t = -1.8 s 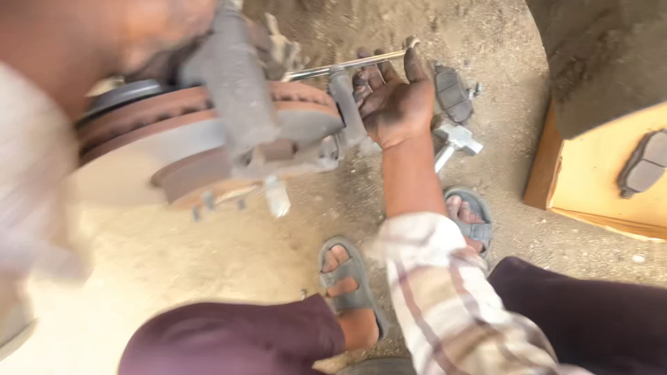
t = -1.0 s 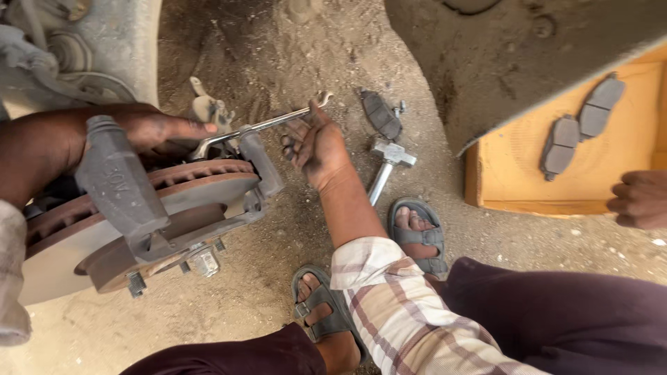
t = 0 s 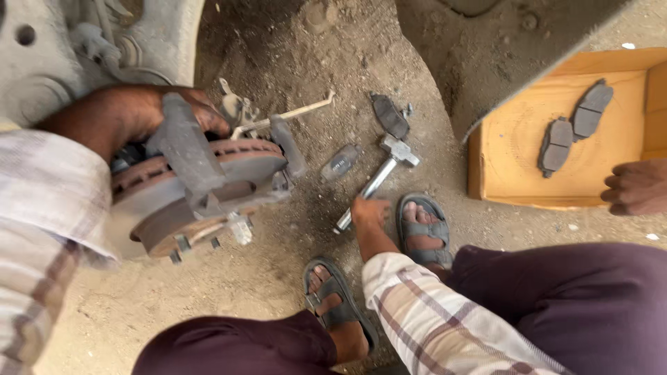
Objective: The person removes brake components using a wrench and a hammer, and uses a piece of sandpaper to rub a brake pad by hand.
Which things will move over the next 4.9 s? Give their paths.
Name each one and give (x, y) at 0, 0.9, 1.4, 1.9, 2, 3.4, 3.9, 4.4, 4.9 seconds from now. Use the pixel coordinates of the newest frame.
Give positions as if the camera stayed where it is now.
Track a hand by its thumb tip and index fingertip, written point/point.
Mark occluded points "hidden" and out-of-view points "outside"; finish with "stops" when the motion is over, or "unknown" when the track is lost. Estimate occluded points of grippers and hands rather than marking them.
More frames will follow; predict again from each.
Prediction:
silver ring wrench: (283, 115) (284, 116) (290, 106) (292, 96) (289, 102) (294, 100) (293, 91) (290, 77) hidden
steel hammer: (375, 182) (307, 177) (330, 137) (333, 120) (332, 122) (367, 143) (390, 156) (390, 156) (381, 148)
left hand: (252, 115)/(244, 136) (256, 123)/(250, 138) (256, 123)/(251, 135) (245, 131)/(241, 141) (242, 131)/(238, 141) (234, 125)/(237, 133) (232, 119)/(234, 131) unknown
right hand: (361, 205)/(392, 211) (320, 175)/(324, 179) (333, 159)/(332, 158) (341, 152)/(337, 150) (342, 150)/(339, 149) (360, 171)/(367, 159) (323, 60)/(313, 73) (319, 52)/(311, 69) (373, 161)/(390, 161)

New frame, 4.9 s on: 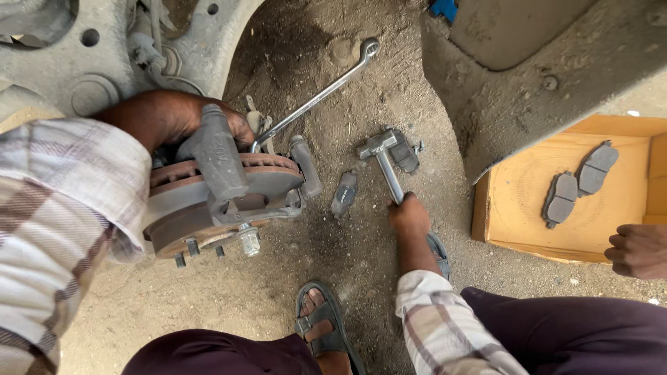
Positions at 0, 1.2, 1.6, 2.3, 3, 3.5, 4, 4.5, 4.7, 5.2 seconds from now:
steel hammer: (392, 179) (413, 179) (363, 138) (395, 149) (340, 138) (425, 165) (448, 177) (370, 153) (425, 180) (391, 150)
right hand: (381, 191)/(397, 193) (409, 171)/(410, 176) (371, 168)/(375, 170) (396, 151)/(402, 160) (363, 179)/(367, 180) (414, 165)/(410, 166) (427, 162)/(434, 175) (374, 177)/(377, 179) (409, 167)/(415, 178) (375, 175)/(381, 173)

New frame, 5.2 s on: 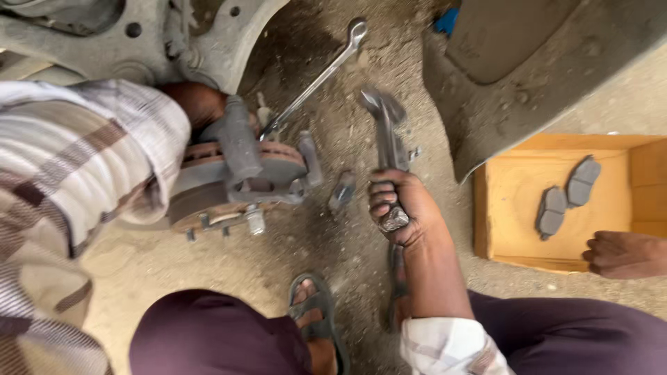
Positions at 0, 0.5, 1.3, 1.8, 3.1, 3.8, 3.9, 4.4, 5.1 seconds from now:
silver ring wrench: hidden hidden (310, 81) (325, 110) hidden (332, 107) (327, 102) stops
steel hammer: (387, 148) (358, 129) hidden hidden (348, 135) (365, 149) (381, 158) (363, 153) (400, 192)
right hand: (372, 172)/(378, 172) (357, 172)/(360, 174) (325, 72)/(327, 73) (355, 90)/(341, 96) (346, 179)/(347, 176) (379, 180)/(373, 179) (378, 180)/(376, 180) (373, 187)/(367, 186) (349, 85)/(339, 94)

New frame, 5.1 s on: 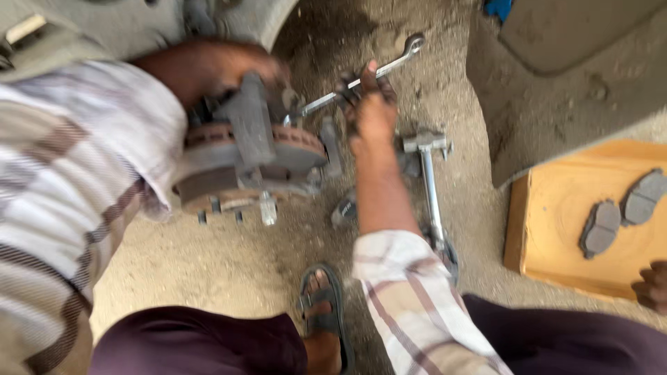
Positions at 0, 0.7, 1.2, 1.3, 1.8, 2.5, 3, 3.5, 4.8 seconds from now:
silver ring wrench: (352, 84) (395, 190) (374, 201) stops
brake disc and hub assembly: (246, 170) (204, 161) (221, 151) (221, 149) (198, 165) (216, 162) (214, 166) (220, 159) (225, 154)
chrome lug nut: (268, 211) (268, 211) (257, 201) (258, 202) (262, 207) (268, 213) (234, 236) (237, 237) (243, 232)
left hand: (293, 101)/(296, 98) (213, 193)/(195, 187) (225, 192)/(241, 177) (237, 187)/(241, 191) (204, 196)/(203, 192) (147, 180)/(162, 198) (174, 198)/(182, 215) (200, 192)/(207, 199) (205, 188)/(252, 186)
right hand: (384, 69)/(372, 78) (384, 136)/(403, 138) (278, 189)/(326, 168) (271, 191)/(318, 177) (239, 222)/(246, 214) (280, 194)/(303, 198) (261, 197)/(263, 208) (254, 201)/(268, 198) (274, 200)/(258, 214)

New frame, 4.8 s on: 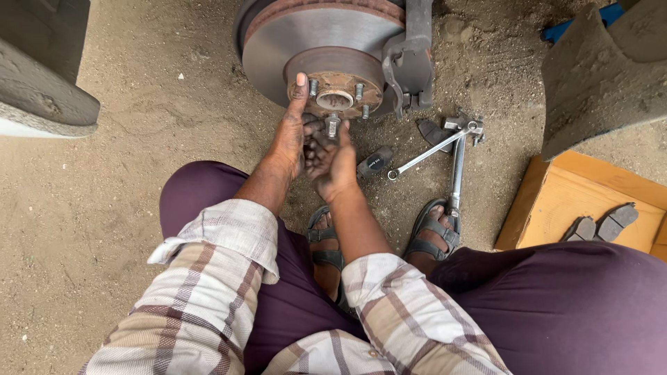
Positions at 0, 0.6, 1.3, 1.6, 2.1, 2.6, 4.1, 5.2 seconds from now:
left hand: (298, 81)/(312, 108) (299, 79)/(314, 102) (300, 82)/(310, 99) (300, 79)/(315, 95) (299, 81)/(314, 100) (302, 80)/(313, 102) (300, 85)/(308, 96) (297, 85)/(308, 96)
right hand: (341, 122)/(318, 131) (343, 123)/(317, 127) (333, 115)/(322, 126) (345, 117)/(320, 127) (345, 120)/(321, 129) (350, 116)/(325, 128) (351, 121)/(329, 131) (348, 120)/(340, 127)

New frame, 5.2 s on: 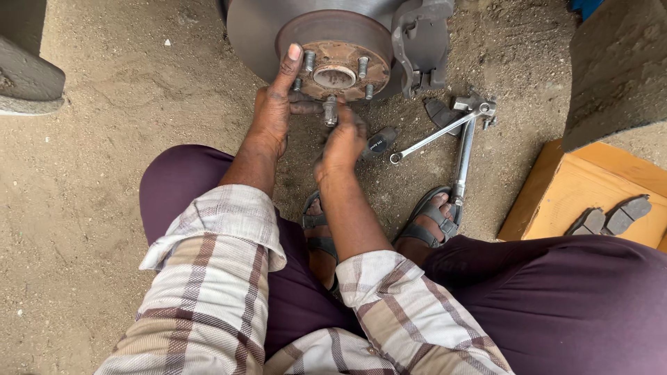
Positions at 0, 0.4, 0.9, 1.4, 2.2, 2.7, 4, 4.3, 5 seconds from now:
chrome lug nut: (330, 111) (330, 112) (330, 111) (330, 111) (331, 114) (328, 118) (332, 115) (333, 116) (561, 193)
left hand: (290, 57)/(304, 69) (290, 58)/(299, 72) (291, 57)/(304, 72) (291, 55)/(305, 75) (292, 57)/(307, 75) (286, 58)/(305, 74) (294, 58)/(305, 65) (297, 56)/(304, 65) (269, 61)/(273, 79)
right hand: (348, 99)/(340, 105) (338, 98)/(326, 104) (345, 104)/(332, 101) (342, 102)/(324, 104) (339, 102)/(328, 101) (344, 95)/(331, 92) (347, 103)/(333, 98) (343, 101)/(335, 101) (609, 206)/(559, 195)

